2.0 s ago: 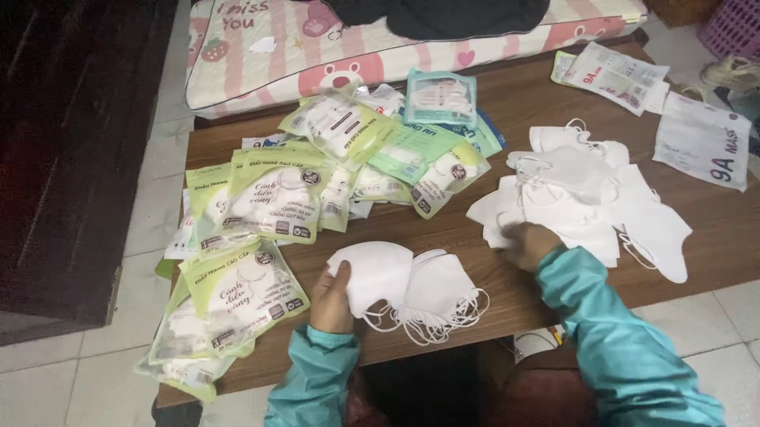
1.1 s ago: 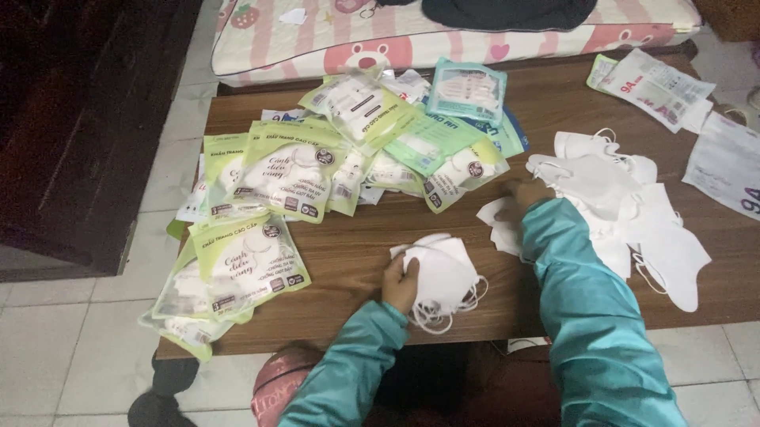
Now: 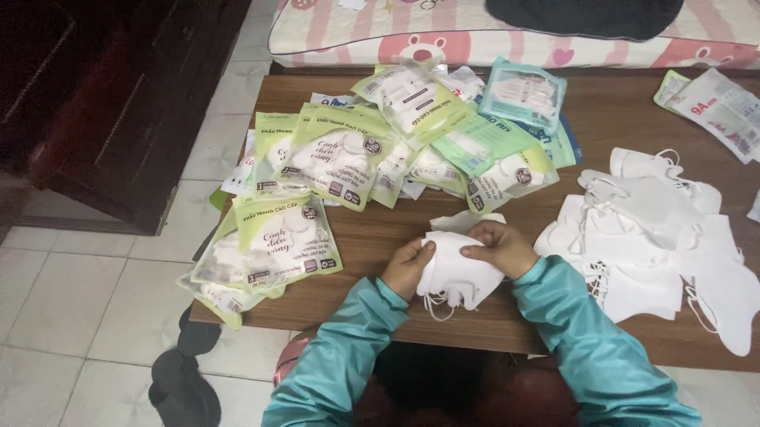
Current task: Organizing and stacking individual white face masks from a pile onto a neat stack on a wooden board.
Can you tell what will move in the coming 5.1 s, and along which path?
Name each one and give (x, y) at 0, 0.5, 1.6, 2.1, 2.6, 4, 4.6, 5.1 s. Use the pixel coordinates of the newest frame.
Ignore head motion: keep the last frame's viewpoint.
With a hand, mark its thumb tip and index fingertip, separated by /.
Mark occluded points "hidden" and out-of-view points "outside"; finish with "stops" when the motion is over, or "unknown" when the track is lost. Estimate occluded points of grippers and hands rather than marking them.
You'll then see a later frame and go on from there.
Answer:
stack of white face masks: (451, 273) (425, 245) (444, 247) (434, 253) (429, 251) (431, 262) (448, 276) (442, 260)
small bunch of white face masks: (465, 223) (480, 242) (493, 228) (493, 228) (493, 228) (493, 228) (493, 228) (493, 236)
left hand: (431, 242)/(437, 245) (393, 230)/(402, 227) (403, 232)/(411, 230) (401, 234)/(408, 231) (389, 231)/(397, 230) (406, 240)/(410, 241) (434, 257)/(431, 251) (425, 249)/(433, 238)
right hand: (463, 254)/(467, 238) (487, 233)/(507, 211) (481, 236)/(482, 237) (457, 250)/(462, 223) (467, 243)/(466, 236) (456, 276)/(456, 263) (461, 255)/(464, 246) (499, 239)/(522, 214)

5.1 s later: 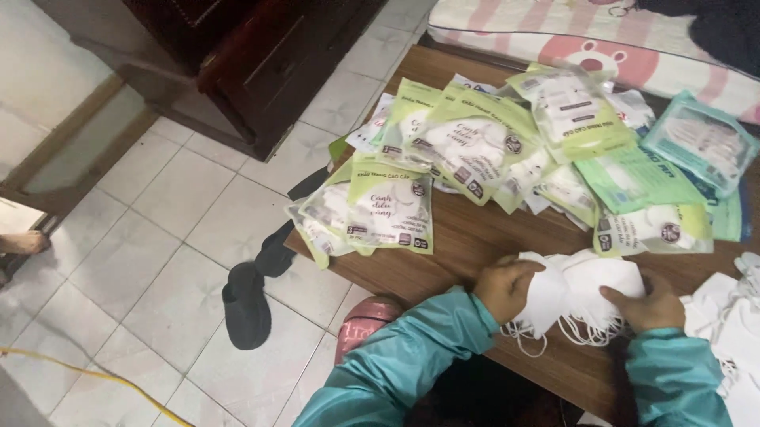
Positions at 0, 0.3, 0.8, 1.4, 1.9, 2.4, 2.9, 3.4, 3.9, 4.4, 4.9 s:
stack of white face masks: (543, 293) (536, 291) (534, 286) (544, 295) (546, 295) (549, 300) (547, 299) (549, 301) (534, 279) (531, 289) (527, 317)
small bunch of white face masks: (603, 288) (610, 291) (592, 307) (608, 298) (614, 294) (633, 288) (633, 288) (633, 288) (604, 295) (601, 298) (598, 302)
white face mask: hidden (616, 287) (623, 271) (564, 290) hidden hidden hidden hidden hidden hidden hidden
white face mask: hidden hidden hidden hidden (618, 284) (602, 280) (554, 284) (557, 291) hidden hidden hidden
left hand: (527, 275)/(541, 267) (524, 272)/(537, 263) (529, 258)/(525, 256) (523, 272)/(531, 248) (524, 272)/(536, 264) (536, 267)/(533, 265) (530, 267)/(532, 261) (534, 276)/(532, 263) (515, 260)/(524, 252) (508, 265)/(516, 256) (506, 290)/(515, 284)
right hand: (604, 293)/(643, 275) (648, 289)/(670, 293) (664, 282)/(664, 278) (615, 285)/(658, 277) (633, 284)/(658, 283) (638, 294)/(639, 283) (584, 286)/(589, 285) (587, 286)/(585, 293) (619, 285)/(636, 280) (612, 291)/(652, 274) (629, 301)/(644, 286)

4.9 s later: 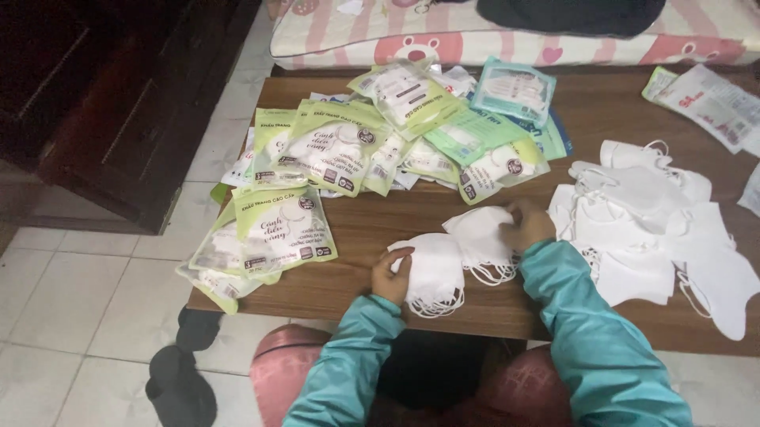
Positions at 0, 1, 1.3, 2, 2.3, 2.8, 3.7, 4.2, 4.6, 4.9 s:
stack of white face masks: (432, 270) (438, 288) (440, 295) (434, 296) (449, 292) (458, 273) (474, 281) (469, 279) (469, 288) (474, 284)
small bunch of white face masks: (481, 236) (477, 239) (479, 240) (500, 250) (501, 248) (528, 233) (485, 274) (477, 275) (499, 255) (482, 267)
left hand: (408, 256)/(413, 248) (412, 268)/(410, 265) (413, 270)/(419, 267) (406, 272)/(412, 271) (424, 265)/(429, 263) (417, 257)/(419, 255) (435, 260)/(440, 250) stops
right hand: (502, 226)/(508, 211) (486, 237)/(489, 227) (487, 239)/(509, 213) (515, 242)/(531, 210) (520, 240)/(532, 218) (546, 221)/(556, 205) (486, 266)/(493, 235) (499, 260)/(500, 244) (530, 230)/(529, 224) (508, 243)/(506, 235)

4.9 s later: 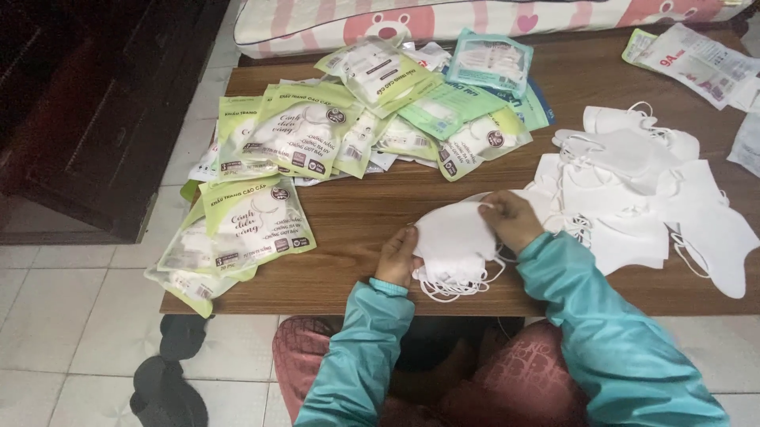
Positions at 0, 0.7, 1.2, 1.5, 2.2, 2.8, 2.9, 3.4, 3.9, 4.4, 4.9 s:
white face mask: hidden (496, 211) (491, 216) (473, 217) (473, 212) (475, 209) (477, 211) (510, 174) (451, 249) (466, 232) (459, 259)
white face mask: hidden hidden hidden (512, 203) (453, 258) hidden hidden hidden hidden hidden hidden
left hand: (412, 229)/(418, 227) (412, 227)/(409, 219) (422, 239)/(414, 224) (423, 246)/(422, 234) (423, 242)/(420, 226) (425, 244)/(427, 234) (426, 245)/(428, 234) (421, 243)/(425, 236) (417, 234)/(423, 232) (417, 233)/(421, 233) (430, 243)/(419, 220)
right hand: (483, 209)/(482, 202) (504, 210)/(518, 182) (504, 215)/(519, 190) (527, 187)/(531, 176) (478, 213)/(483, 194) (478, 218)/(491, 181) (482, 217)/(493, 197) (540, 176)/(541, 162) (459, 234)/(455, 213) (484, 204)/(478, 194) (466, 233)/(462, 225)

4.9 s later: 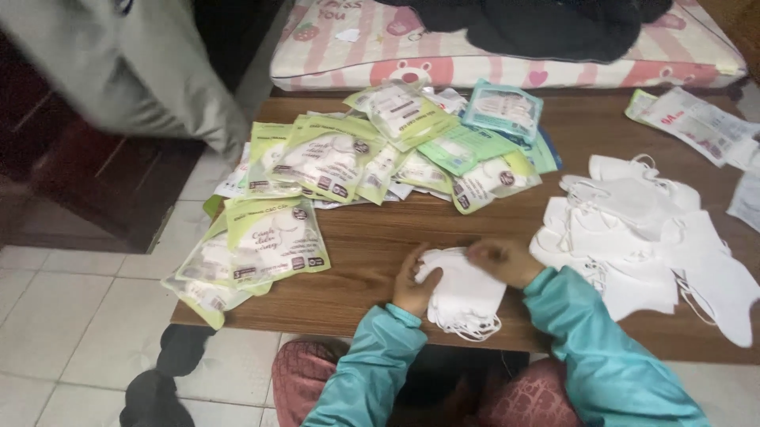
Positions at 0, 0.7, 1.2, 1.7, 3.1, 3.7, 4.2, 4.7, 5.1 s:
white face mask: hidden (575, 241) (577, 238) (534, 254) (494, 242) (459, 277) hidden hidden hidden
white face mask: hidden hidden hidden hidden hidden (551, 215) (549, 208) (545, 204) (484, 244)
left hand: (438, 267)/(428, 245) (434, 269)/(436, 258) (433, 271)/(437, 260) (433, 267)/(436, 258) (433, 261)/(435, 255) (429, 257)/(429, 259) (431, 258)/(431, 264) (434, 266)/(435, 253) (434, 263)/(437, 254)
right hand: (472, 260)/(468, 253) (578, 243)/(584, 219) (590, 241)/(583, 220) (543, 227)/(541, 218) (511, 221)/(512, 218) (494, 242)/(496, 231) (536, 225)/(551, 208) (547, 216)/(551, 210) (525, 221)/(526, 215)

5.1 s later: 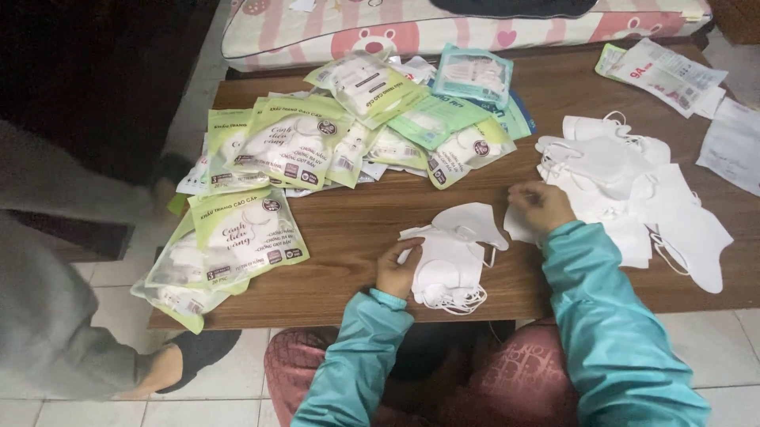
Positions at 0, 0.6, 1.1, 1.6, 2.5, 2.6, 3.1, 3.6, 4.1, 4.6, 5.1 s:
white face mask: (470, 225) (465, 219) (451, 245) (452, 255) hidden hidden hidden hidden hidden hidden hidden
white face mask: hidden hidden (525, 221) (530, 218) (523, 215) (521, 213) (519, 210) (516, 213) (518, 211) stops
left hand: (420, 249)/(422, 239) (419, 246)/(421, 238) (410, 234)/(422, 235) (419, 248)/(423, 241) (430, 259)/(429, 249) (429, 257)/(429, 249) stops
right hand: (510, 199)/(511, 192) (480, 219)/(485, 204) (446, 265)/(428, 242) (561, 216)/(550, 184) (521, 221)/(528, 202) (520, 219)/(528, 202) (522, 217)/(523, 213) (517, 220)/(521, 215) (531, 219)/(537, 198) (521, 222)/(525, 208) (502, 235)/(506, 206)

